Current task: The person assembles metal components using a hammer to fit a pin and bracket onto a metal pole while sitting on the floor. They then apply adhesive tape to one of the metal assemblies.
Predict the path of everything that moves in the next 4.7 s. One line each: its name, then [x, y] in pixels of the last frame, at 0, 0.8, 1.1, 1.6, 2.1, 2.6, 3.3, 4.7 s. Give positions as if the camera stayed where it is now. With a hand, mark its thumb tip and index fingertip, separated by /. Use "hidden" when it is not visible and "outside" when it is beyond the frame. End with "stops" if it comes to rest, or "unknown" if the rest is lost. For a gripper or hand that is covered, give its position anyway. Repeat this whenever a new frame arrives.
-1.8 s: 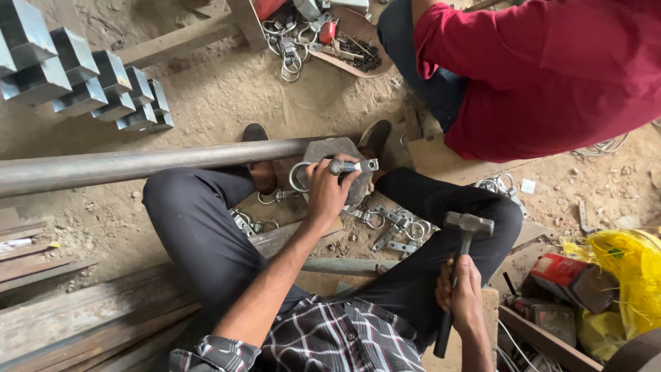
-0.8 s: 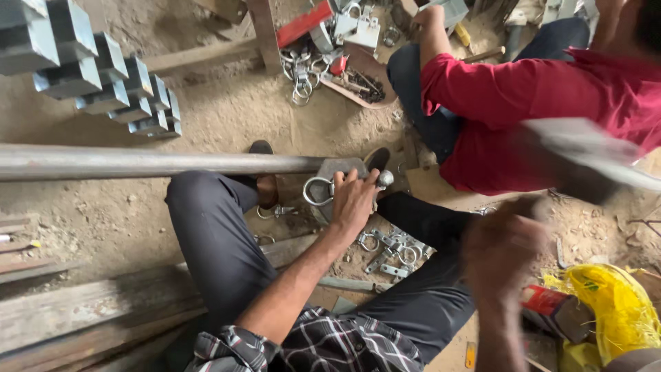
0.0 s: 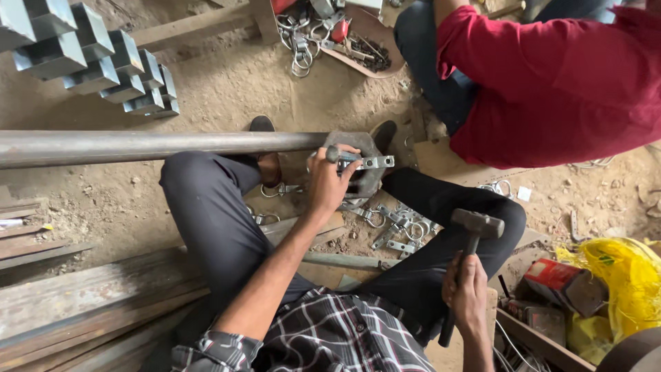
hammer with dark handle: [469, 252] [470, 252] [471, 251] [448, 231] [576, 240] [448, 239] [467, 252] [468, 252]
short steel punch: [342, 156] [356, 163] [359, 161] [376, 158] [382, 158] [362, 154] [345, 156] [363, 156]
metal latch bracket with ring: [357, 164] [352, 167] [352, 165] [333, 170] [330, 169] [338, 163] [352, 164] [349, 166]
left hand: [360, 163]/[355, 155] [375, 168]/[369, 159] [375, 169]/[369, 160] [378, 164]/[373, 149] [377, 165]/[378, 142] [372, 162]/[366, 150] [363, 161]/[358, 152] [376, 165]/[372, 158]
right hand: [472, 253]/[453, 263] [476, 251]/[456, 261] [477, 251]/[456, 260] [448, 238]/[437, 250] [428, 208]/[427, 204] [448, 248]/[434, 261] [476, 249]/[453, 262] [476, 251]/[455, 262]

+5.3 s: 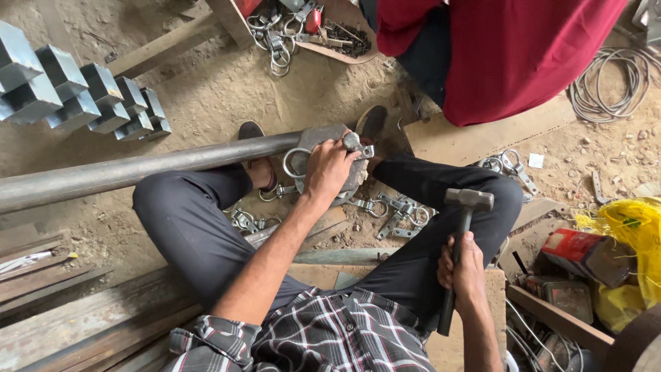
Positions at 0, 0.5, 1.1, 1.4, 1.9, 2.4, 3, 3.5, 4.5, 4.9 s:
hammer with dark handle: [462, 234] [461, 233] [423, 196] [376, 179] [455, 248] [453, 237] [455, 235] [425, 212] [391, 177] [464, 229]
short steel punch: [351, 143] [359, 145] [364, 153] [361, 145] [338, 143] [335, 152] [343, 151] [366, 150] [368, 151] [342, 146]
left hand: [357, 153]/[350, 139] [361, 155]/[354, 134] [356, 159]/[361, 138] [363, 160]/[365, 138] [353, 149]/[351, 143] [352, 158]/[347, 149] [354, 156]/[349, 151] [363, 158]/[359, 144] stops
right hand: [470, 231]/[448, 245] [469, 233]/[447, 246] [425, 212]/[420, 218] [385, 192]/[393, 185] [463, 247]/[441, 262] [463, 235]/[441, 249] [463, 236]/[441, 250] [420, 222]/[414, 236] [391, 198]/[392, 213] [466, 237]/[451, 256]

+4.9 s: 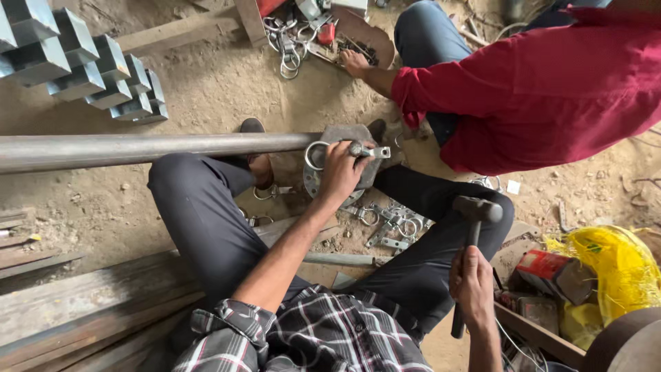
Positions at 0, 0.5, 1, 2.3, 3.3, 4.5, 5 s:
hammer with dark handle: [471, 240] [474, 244] [481, 243] [415, 180] [420, 178] [386, 175] [418, 152]
short steel punch: [360, 151] [362, 148] [362, 151] [383, 143] [372, 141] [323, 136] [345, 159]
metal latch bracket with ring: [346, 155] [350, 156] [353, 156] [340, 161] [372, 164] [351, 170] [354, 166]
grey metal anvil block: [345, 161] [345, 161] [345, 161] [345, 161] [351, 181] [350, 176] [342, 169]
left hand: [375, 158]/[373, 148] [377, 155]/[373, 147] [377, 159]/[374, 149] [383, 168]/[384, 155] [383, 161]/[374, 137] [341, 144]/[334, 138] [362, 162]/[355, 155]
right hand: [473, 247]/[456, 265] [481, 245]/[461, 262] [487, 245]/[466, 262] [409, 201]/[405, 219] [389, 184]/[405, 178] [368, 191]/[378, 188] [388, 152]/[406, 160]

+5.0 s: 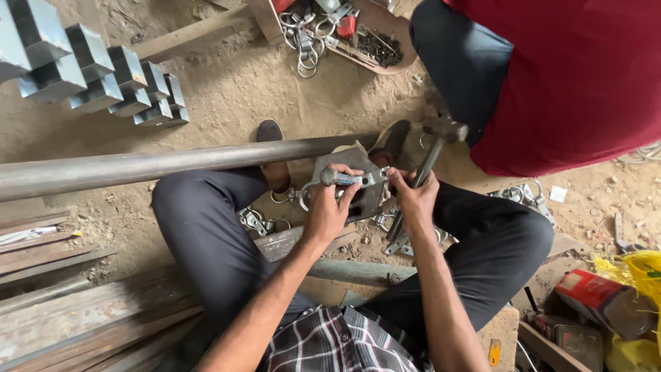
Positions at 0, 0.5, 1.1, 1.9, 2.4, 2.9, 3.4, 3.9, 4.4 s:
hammer with dark handle: [426, 167] [424, 160] [424, 161] [406, 208] [393, 215] [485, 286] [498, 277] [492, 276] [489, 276]
short steel punch: [341, 179] [350, 179] [361, 179] [380, 176] [376, 187] [371, 158] [338, 168] [346, 173] [349, 177]
metal latch bracket with ring: [353, 184] [349, 181] [349, 183] [328, 191] [335, 196] [337, 187] [350, 182] [347, 182] [345, 184]
left hand: [359, 182]/[351, 175] [368, 180]/[362, 170] [376, 180]/[369, 171] [381, 183]/[378, 171] [390, 187]/[387, 179] [367, 175]/[367, 168] [363, 175]/[357, 167] [368, 179]/[362, 169] [370, 178]/[361, 169]
right hand: [393, 167]/[412, 175] [388, 169]/[410, 173] [387, 171]/[407, 176] [412, 227]/[412, 241] [400, 242]/[406, 248] [487, 298]/[461, 310] [503, 287]/[476, 295] [497, 286]/[472, 297] [495, 285]/[470, 298]

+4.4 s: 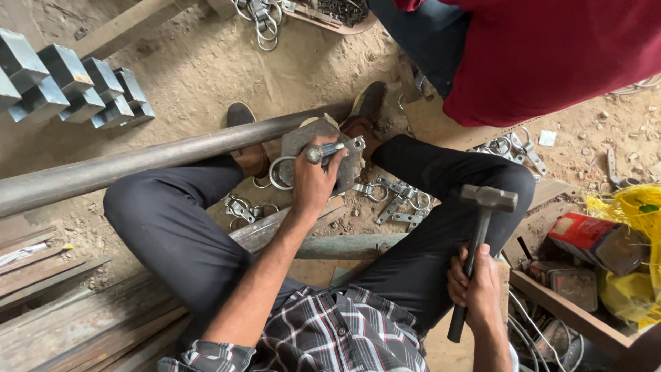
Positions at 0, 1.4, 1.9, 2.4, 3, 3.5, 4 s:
hammer with dark handle: [478, 236] [622, 250] [418, 206] [472, 242] [461, 239] stops
short steel punch: [324, 152] [362, 141] [357, 133] [321, 140] [332, 152] [328, 149] [326, 156]
metal latch bracket with ring: [320, 160] [308, 168] [311, 160] [321, 167] stops
left hand: [345, 150]/[335, 141] [359, 152]/[353, 140] [364, 144]/[355, 130] [343, 150]/[338, 142] [349, 161]/[343, 150] stops
right hand: [485, 244]/[461, 260] [486, 208]/[471, 214] [417, 231]/[409, 250] [475, 255]/[452, 267] [465, 248]/[445, 264] stops

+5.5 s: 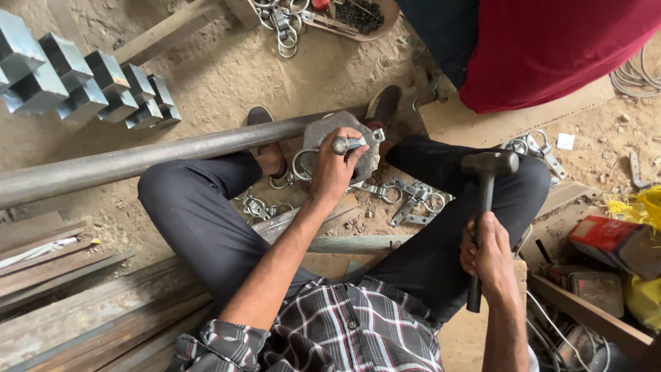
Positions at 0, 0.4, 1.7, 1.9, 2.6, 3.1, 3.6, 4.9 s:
hammer with dark handle: [485, 200] [477, 201] [392, 154] [393, 155] [498, 154] [466, 216] [491, 221] [467, 203]
short steel punch: [349, 145] [358, 132] [375, 134] [374, 134] [383, 132] [359, 130] [336, 129] [375, 133]
metal latch bracket with ring: [339, 151] [333, 150] [323, 157] [323, 156] [324, 159] [336, 143] [347, 146] [329, 151]
left hand: [368, 147]/[357, 137] [372, 138]/[359, 130] [378, 140]/[370, 128] [380, 141]/[371, 127] [380, 142]/[373, 130] [374, 136]/[367, 127] [360, 137]/[347, 128] [381, 142]/[369, 123]
right hand: [489, 213]/[468, 229] [482, 212]/[463, 230] [394, 174]/[398, 182] [394, 178]/[401, 182] [436, 182]/[437, 188] [468, 229]/[453, 247] [499, 230]/[473, 242] [466, 218]/[453, 237]

